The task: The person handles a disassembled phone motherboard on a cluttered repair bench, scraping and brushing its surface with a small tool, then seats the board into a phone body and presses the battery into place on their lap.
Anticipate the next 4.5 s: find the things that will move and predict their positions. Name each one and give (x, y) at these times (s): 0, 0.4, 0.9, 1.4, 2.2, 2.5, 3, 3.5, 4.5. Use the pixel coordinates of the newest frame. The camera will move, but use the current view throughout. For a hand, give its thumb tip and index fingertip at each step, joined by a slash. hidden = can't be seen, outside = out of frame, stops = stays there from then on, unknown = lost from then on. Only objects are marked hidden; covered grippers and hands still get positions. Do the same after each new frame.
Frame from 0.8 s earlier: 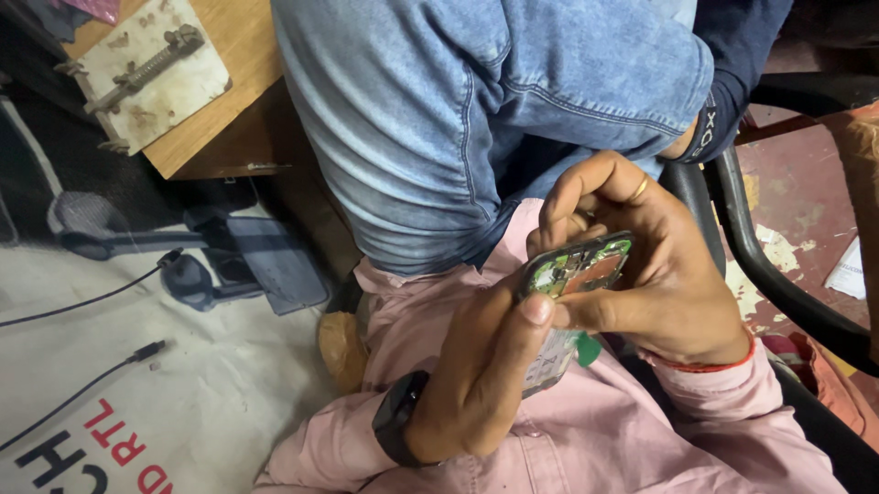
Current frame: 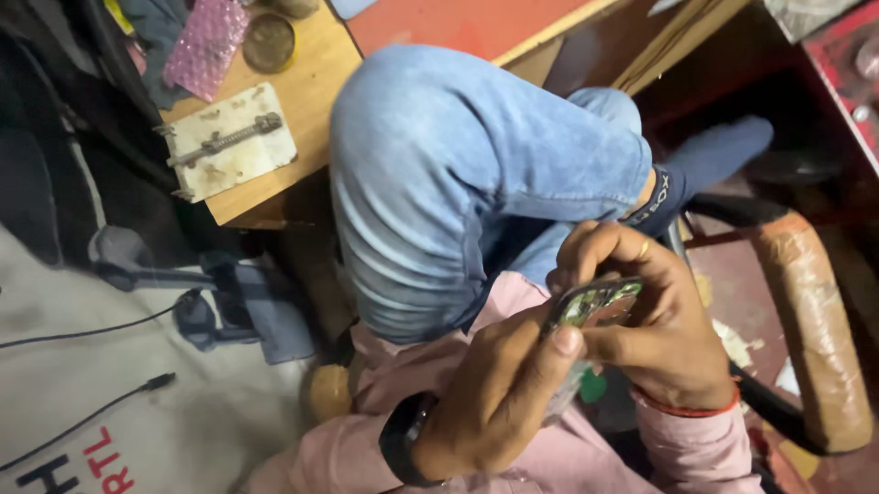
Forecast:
opened phone with exposed battery and motherboard: (588, 318) (523, 146) (445, 24) (412, 12) (431, 13) (435, 33) (438, 42) (436, 25) outside
left hand: (559, 326)/(606, 296) (439, 122)/(552, 63) (388, 96)/outside (378, 78)/outside (389, 82)/outside (395, 100)/(381, 16) (395, 109)/(382, 34) (393, 95)/(376, 23) (480, 55)/outside
right hand: (560, 341)/(575, 282) (576, 203)/(595, 116) (500, 7)/outside outside outside outside outside outside (693, 40)/outside

